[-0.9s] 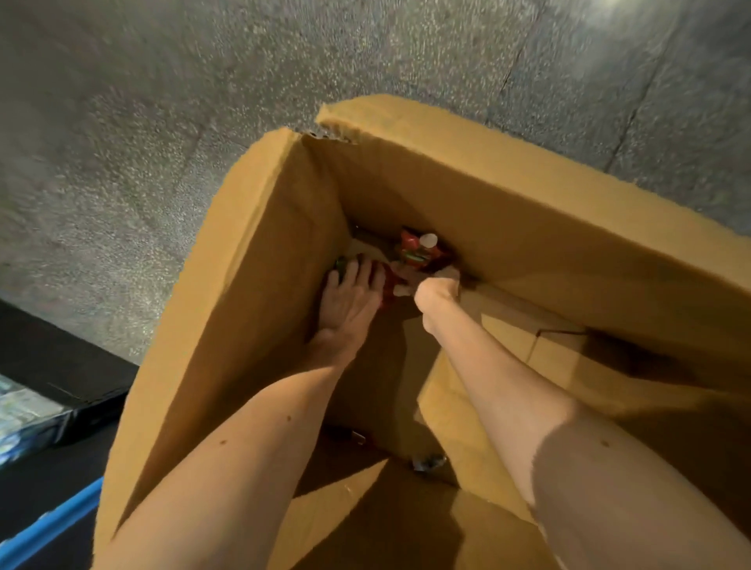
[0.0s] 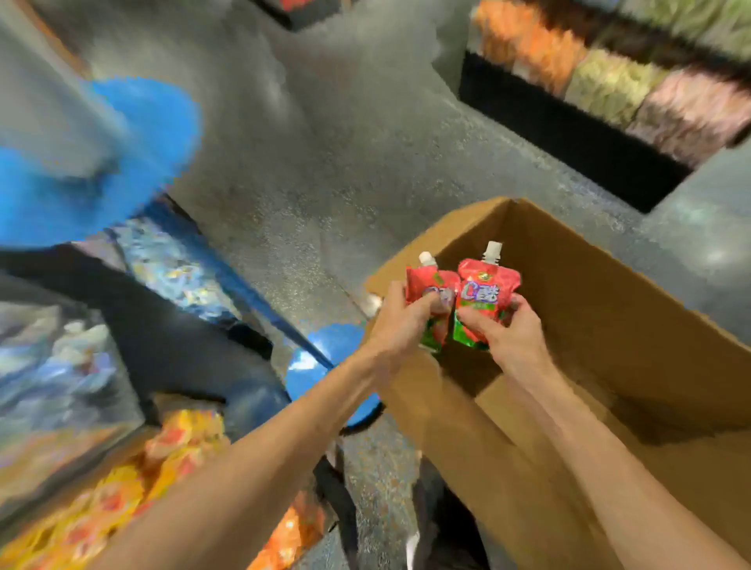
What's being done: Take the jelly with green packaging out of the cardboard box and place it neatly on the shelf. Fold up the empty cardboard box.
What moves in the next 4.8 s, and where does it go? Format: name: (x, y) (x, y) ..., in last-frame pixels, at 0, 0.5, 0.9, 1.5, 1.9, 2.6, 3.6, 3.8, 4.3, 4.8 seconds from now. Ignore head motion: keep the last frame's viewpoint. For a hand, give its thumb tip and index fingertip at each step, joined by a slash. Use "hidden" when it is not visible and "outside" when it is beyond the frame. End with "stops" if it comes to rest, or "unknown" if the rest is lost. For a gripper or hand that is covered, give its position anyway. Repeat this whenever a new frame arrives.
large open cardboard box: (575, 382) (575, 382) (575, 382) (575, 382) (575, 382) (575, 382) (575, 382) (575, 382) (575, 382) (559, 404)

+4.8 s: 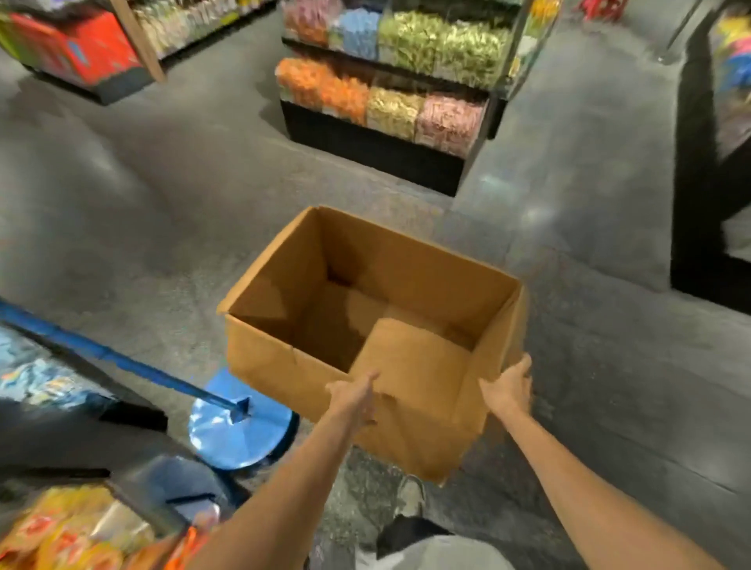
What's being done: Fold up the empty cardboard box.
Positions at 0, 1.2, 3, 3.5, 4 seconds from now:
large open cardboard box: (375, 335) (723, 87) (56, 88) (53, 190) (70, 207)
left hand: (383, 369)/(349, 384) (532, 160)/(537, 120) (105, 185)/(92, 187) (109, 267)/(103, 265) (134, 269)/(132, 273)
right hand: (482, 382)/(524, 358) (679, 186)/(698, 168) (150, 139)/(152, 140) (151, 218)/(154, 213) (165, 231)/(167, 230)

